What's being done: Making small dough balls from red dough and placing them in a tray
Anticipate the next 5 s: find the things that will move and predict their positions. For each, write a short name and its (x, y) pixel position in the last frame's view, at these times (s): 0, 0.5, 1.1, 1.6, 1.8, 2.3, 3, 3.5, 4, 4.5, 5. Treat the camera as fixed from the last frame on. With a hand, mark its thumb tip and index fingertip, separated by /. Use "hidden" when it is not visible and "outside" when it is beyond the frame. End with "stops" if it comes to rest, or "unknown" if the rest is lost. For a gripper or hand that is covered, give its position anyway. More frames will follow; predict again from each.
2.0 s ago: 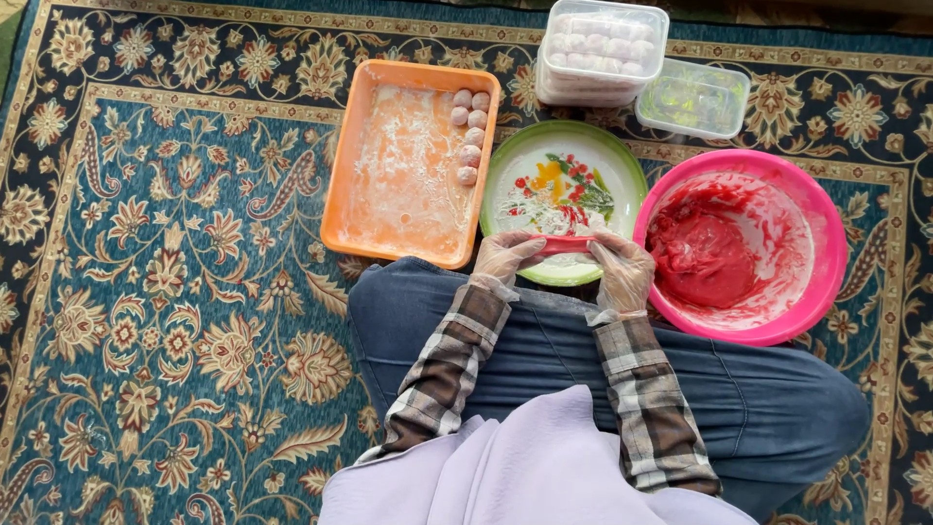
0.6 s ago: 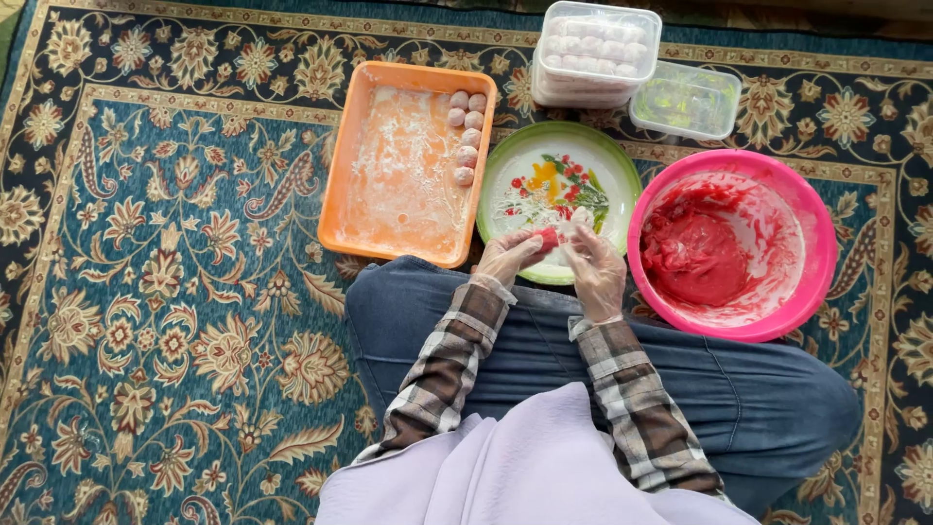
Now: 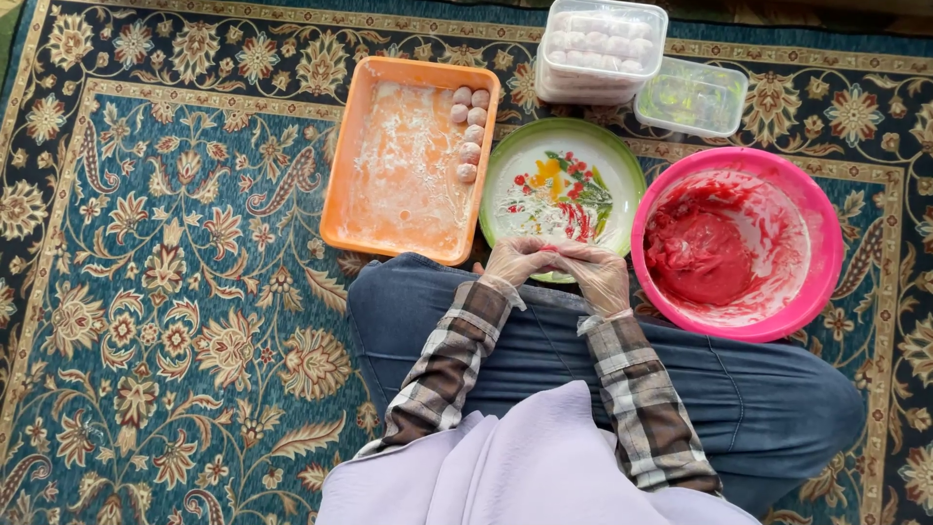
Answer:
small piece of red dough: (550, 249) (563, 249) (568, 244) (545, 235) (548, 242) (563, 262) (562, 247) (564, 245) (561, 241) (544, 236) (560, 258)
left hand: (560, 256)/(555, 249) (554, 246)/(547, 241) (553, 240)/(546, 237) (557, 239)/(551, 229) (551, 238)/(553, 232) (568, 253)/(568, 246) (555, 245)/(549, 240) (545, 239)/(540, 236) (550, 239)/(543, 234) (550, 237)/(547, 231) (568, 256)/(561, 246)
right hand: (545, 261)/(553, 246) (568, 252)/(576, 239) (578, 248)/(580, 237) (555, 265)/(560, 227) (564, 255)/(594, 220) (543, 270)/(549, 247) (568, 251)/(579, 243) (583, 245)/(593, 240) (572, 249)/(579, 239) (557, 263)/(571, 226) (542, 269)/(549, 241)

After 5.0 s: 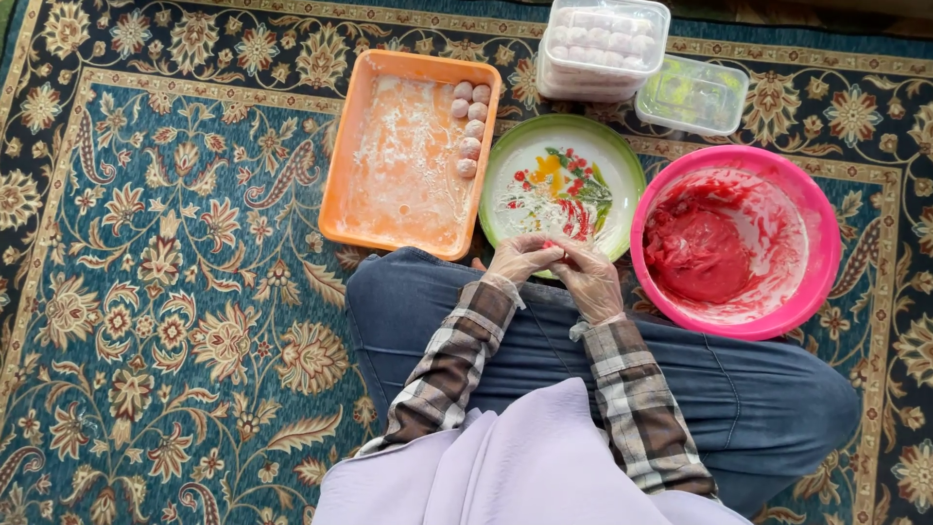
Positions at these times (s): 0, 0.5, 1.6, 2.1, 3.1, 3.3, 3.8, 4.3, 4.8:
small piece of red dough: (560, 252) (553, 250) (568, 244) (552, 228) (559, 246) (561, 244) (564, 239) (564, 236) (546, 231)
left hand: (568, 251)/(561, 241) (558, 244)/(551, 243) (549, 236)/(543, 232) (563, 236)/(557, 219) (561, 245)/(555, 241) (558, 241)/(552, 237) (548, 236)/(541, 232) (556, 234)/(547, 227) (555, 233)/(550, 226)
right hand: (542, 263)/(549, 235) (561, 249)/(565, 239) (595, 246)/(600, 237) (555, 253)/(566, 219) (559, 249)/(563, 236) (565, 246)/(571, 236) (582, 243)/(590, 230) (573, 242)/(576, 232) (555, 244)/(565, 219)

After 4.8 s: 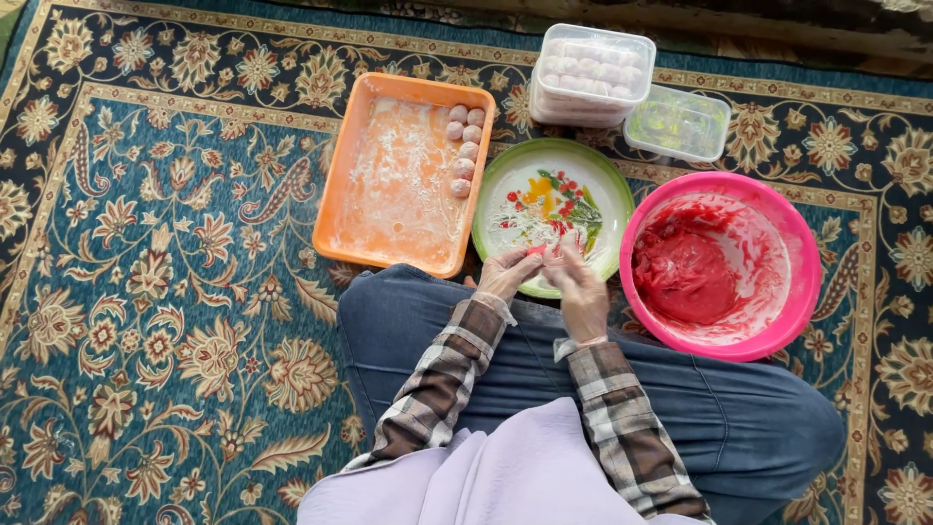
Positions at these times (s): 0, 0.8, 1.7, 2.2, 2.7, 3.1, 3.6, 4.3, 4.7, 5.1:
small piece of red dough: (538, 252) (557, 265) (559, 261) (555, 250) (559, 265) (567, 279) (569, 278) (569, 273) (568, 270) (565, 260)
left hand: (547, 255)/(542, 247) (550, 260)/(544, 258) (541, 257)/(535, 254) (565, 258)/(559, 243) (568, 273)/(564, 257) (572, 272)/(570, 262) (572, 275)/(566, 267) (548, 265)/(539, 261) (539, 260)/(531, 257) (559, 262)/(553, 250)
right hand: (547, 266)/(557, 241) (557, 265)/(564, 256) (577, 263)/(582, 249) (564, 270)/(562, 239) (555, 290)/(582, 235) (559, 297)/(555, 258) (567, 287)/(570, 271) (587, 272)/(597, 260) (592, 271)/(603, 261) (579, 269)/(566, 258)

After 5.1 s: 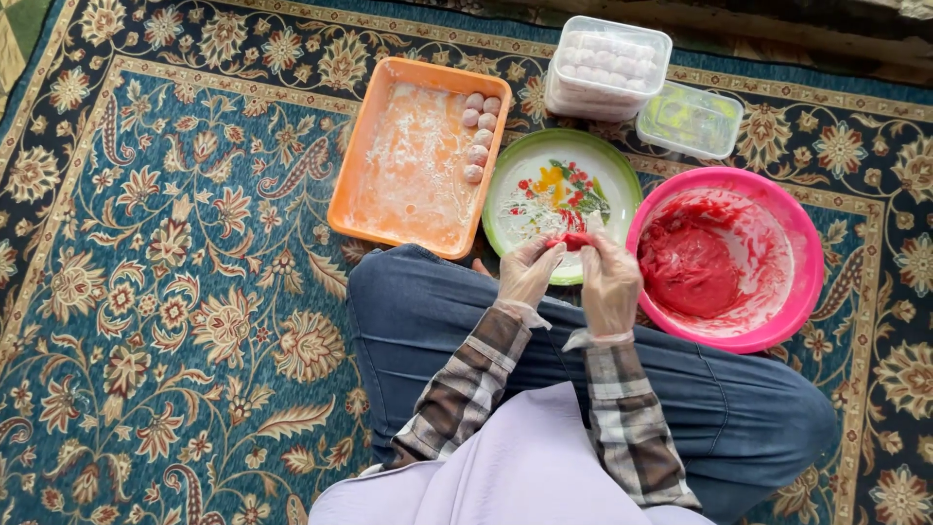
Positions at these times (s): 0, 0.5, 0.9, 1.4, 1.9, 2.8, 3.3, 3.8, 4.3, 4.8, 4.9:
small piece of red dough: (571, 241) (557, 247) (562, 264) (575, 265) (577, 266) (550, 253) (563, 278) (566, 280) (580, 274) (575, 270) (573, 267)
left hand: (566, 244)/(561, 233) (559, 248)/(557, 234) (566, 259)/(561, 252) (560, 256)/(556, 253) (547, 258)/(543, 257) (566, 266)/(558, 249) (565, 274)/(565, 259) (565, 270)/(558, 270) (560, 266)/(553, 266) (544, 263)/(539, 261) (551, 262)/(546, 259)
right hand: (585, 248)/(573, 236) (563, 267)/(593, 220) (555, 275)/(561, 253) (581, 271)/(591, 260) (604, 272)/(614, 259) (546, 287)/(548, 246) (542, 294)/(551, 260) (564, 285)/(575, 270) (585, 280)/(602, 264) (601, 275)/(618, 262) (592, 273)/(607, 260)

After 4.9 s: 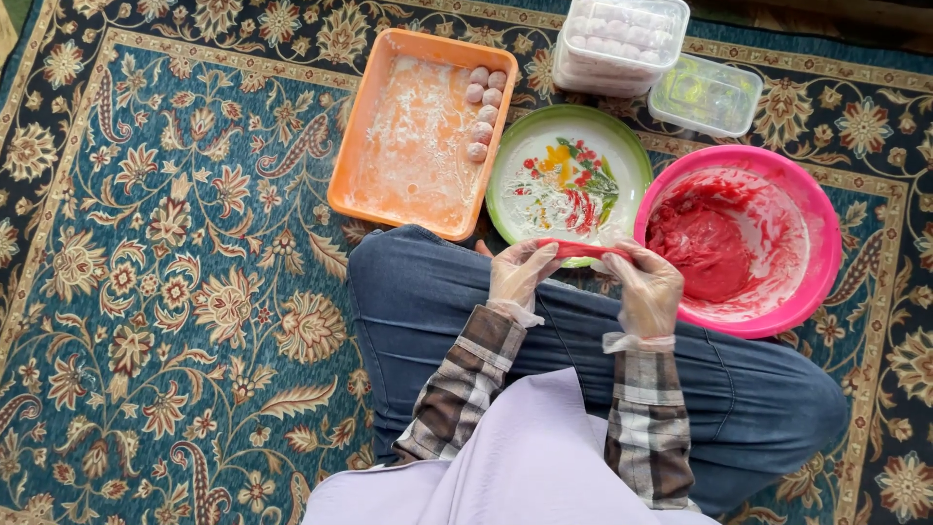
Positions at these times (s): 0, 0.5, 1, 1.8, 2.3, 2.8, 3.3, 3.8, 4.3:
small piece of red dough: (579, 249) (555, 234) (574, 266) (585, 261) (588, 258) (568, 235) (563, 242) stops
left hand: (556, 244)/(551, 241) (568, 248)/(559, 223) (583, 264)/(576, 250) (566, 252)/(559, 251) (556, 252)/(552, 250) (566, 246)/(563, 228) (559, 240)/(565, 228) (534, 230)/(557, 216) (507, 229)/(559, 221)
right hand: (598, 255)/(614, 242) (561, 285)/(571, 222) (559, 276)/(564, 245) (605, 263)/(612, 250) (616, 252)/(627, 240) (567, 250)/(573, 226) (604, 218)/(600, 197) (519, 262)/(542, 211) (545, 257)/(572, 210)

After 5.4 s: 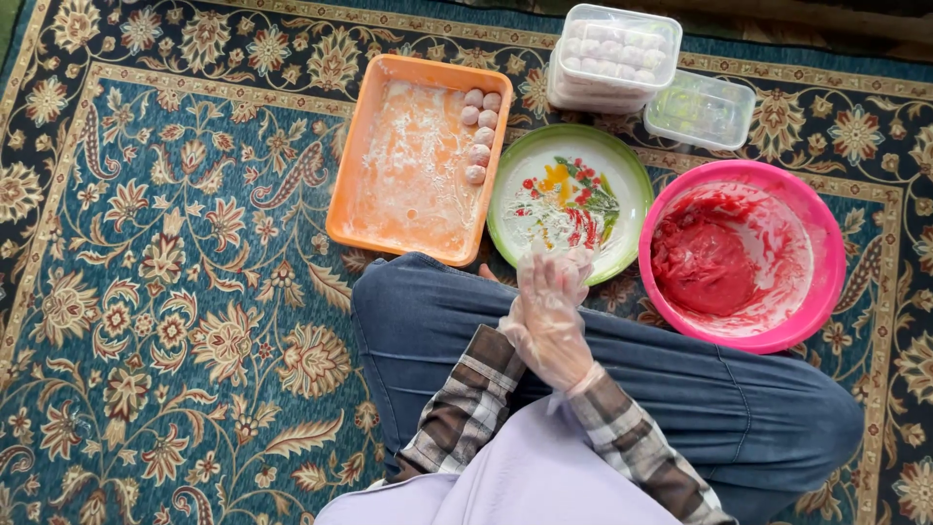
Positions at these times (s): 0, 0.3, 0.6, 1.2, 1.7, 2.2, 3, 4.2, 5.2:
small piece of red dough: hidden hidden (547, 284) (557, 267) (561, 263) (566, 258) (566, 254) hidden (567, 277)
left hand: (517, 264)/(538, 230) (540, 265)/(566, 249) (527, 256)/(557, 235) (520, 269)/(554, 249) (510, 242)/(555, 222) (538, 235)/(576, 219) (543, 223)/(587, 206) (545, 249)/(572, 241) (529, 239)/(570, 227)
right hand: (507, 330)/(523, 265) (538, 261)/(567, 195) (517, 311)/(552, 247) (535, 276)/(570, 217) (502, 323)/(533, 246) (542, 265)/(585, 213) (546, 258)/(584, 198) (541, 278)/(553, 246) (553, 270)/(565, 260)

